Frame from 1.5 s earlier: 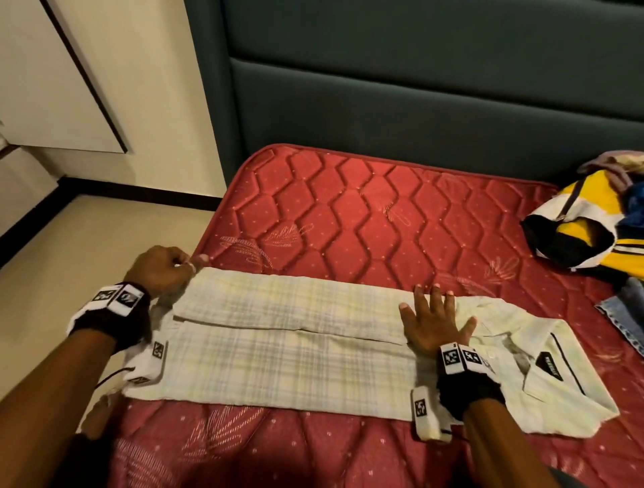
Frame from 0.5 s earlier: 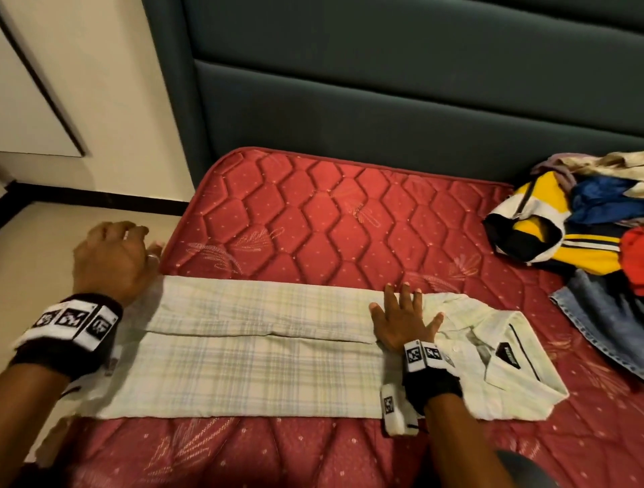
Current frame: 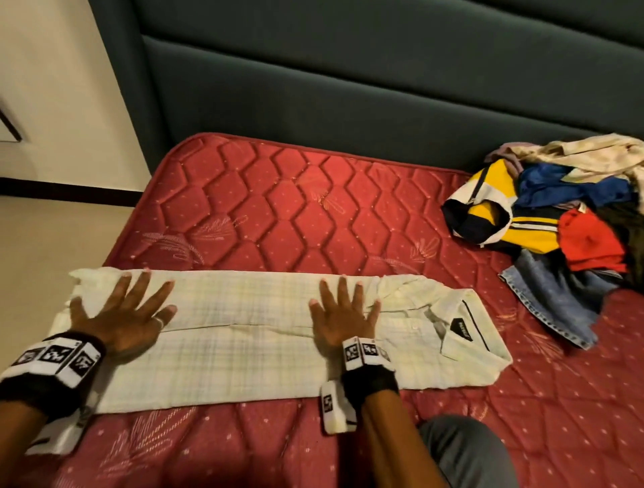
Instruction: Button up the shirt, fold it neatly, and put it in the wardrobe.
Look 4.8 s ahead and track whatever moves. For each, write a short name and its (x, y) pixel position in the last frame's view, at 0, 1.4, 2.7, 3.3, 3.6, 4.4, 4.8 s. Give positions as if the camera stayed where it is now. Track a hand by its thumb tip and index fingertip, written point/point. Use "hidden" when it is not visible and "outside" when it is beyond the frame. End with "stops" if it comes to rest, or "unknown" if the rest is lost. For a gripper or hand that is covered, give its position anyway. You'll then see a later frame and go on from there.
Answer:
pale green plaid shirt: (277, 337) (262, 347) (362, 335) (354, 338) (356, 328) (354, 336) (350, 336)
left hand: (169, 313)/(170, 281) outside/(56, 328) (244, 350)/(210, 299) (216, 413)/(205, 388) (212, 415)/(197, 414) (195, 359)/(193, 353) (241, 322)/(239, 315)
right hand: (315, 304)/(323, 281) (95, 336)/(131, 303) (282, 344)/(288, 295) (272, 303)/(273, 291) (202, 268)/(226, 257) (259, 290)/(284, 270) (266, 317)/(287, 288)

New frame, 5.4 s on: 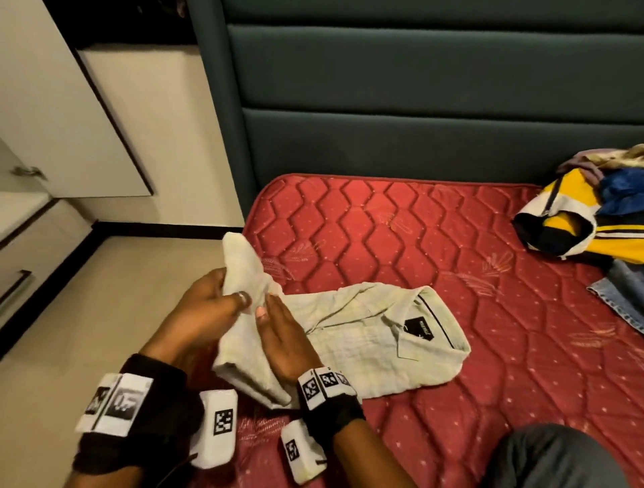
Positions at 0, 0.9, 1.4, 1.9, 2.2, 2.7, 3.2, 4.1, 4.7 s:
pale green plaid shirt: (337, 337) (368, 327) (388, 329) (393, 336) (389, 338) (358, 350) stops
left hand: (250, 300)/(255, 281) (375, 376)/(347, 316) (399, 387)/(377, 323) (370, 297)/(351, 270) (354, 299)/(337, 293) (314, 400)/(305, 424) (316, 343)/(302, 358) (305, 332)/(305, 352) (325, 342)/(316, 337)
right hand: (260, 310)/(260, 294) (403, 309)/(400, 301) (442, 318)/(439, 312) (451, 365)/(492, 379) (414, 365)/(440, 357) (416, 367)/(415, 353) (400, 344)/(405, 357) (411, 333)/(416, 350) (396, 339)/(408, 328)

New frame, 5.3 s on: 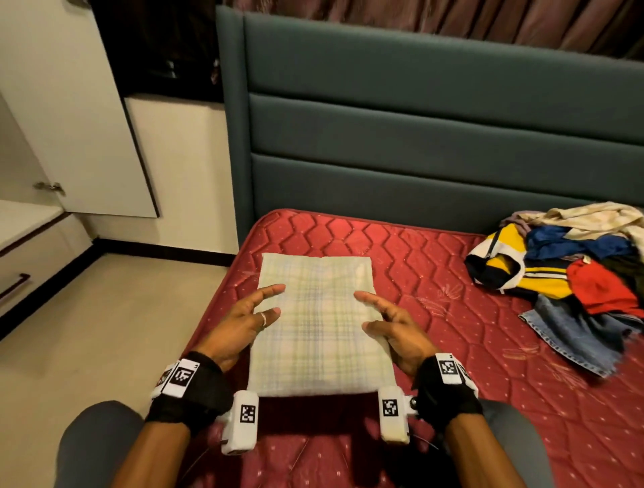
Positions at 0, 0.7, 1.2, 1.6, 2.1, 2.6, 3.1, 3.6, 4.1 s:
pale green plaid shirt: (319, 324) (196, 220) outside outside outside outside outside outside outside
left hand: (280, 311)/(288, 288) (161, 215)/(163, 201) outside outside outside outside outside outside outside
right hand: (363, 331)/(353, 296) (228, 214)/(226, 192) outside outside outside outside outside outside outside

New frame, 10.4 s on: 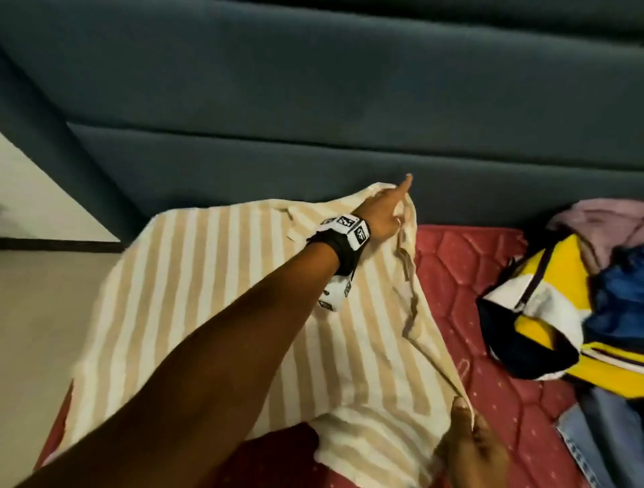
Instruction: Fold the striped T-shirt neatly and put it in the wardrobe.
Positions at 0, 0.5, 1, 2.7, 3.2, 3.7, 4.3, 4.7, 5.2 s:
beige and white striped T-shirt: hidden hidden (255, 365) hidden hidden hidden (262, 418) (266, 413) (255, 466)

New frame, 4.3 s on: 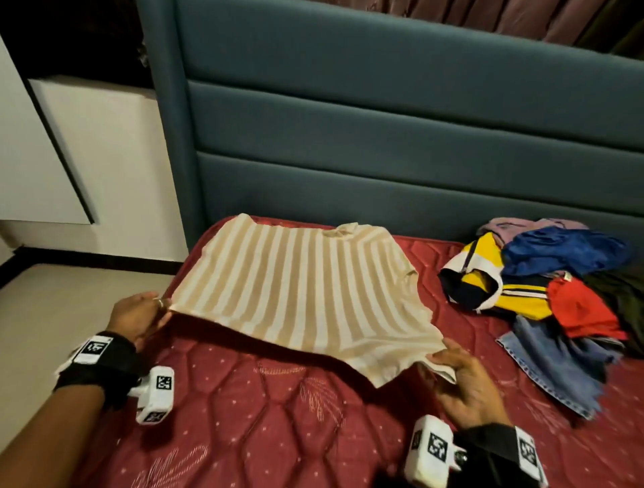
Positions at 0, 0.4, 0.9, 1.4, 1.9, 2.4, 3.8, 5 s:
beige and white striped T-shirt: (307, 287) (304, 302) (305, 302) (306, 300) (297, 291) (295, 295) stops
left hand: (159, 305)/(163, 294) (157, 346)/(152, 339) (362, 387)/(356, 371) (346, 397)/(349, 391) (330, 314)/(332, 311) (195, 345)/(190, 361) (232, 361)/(229, 380) (147, 349)/(150, 338)
right hand: (427, 363)/(424, 336) (404, 410)/(413, 390) (408, 408)/(411, 382) (414, 405)/(411, 387) (421, 308)/(419, 301) (412, 349)/(413, 344) (403, 354)/(407, 356) (401, 350)/(425, 358)

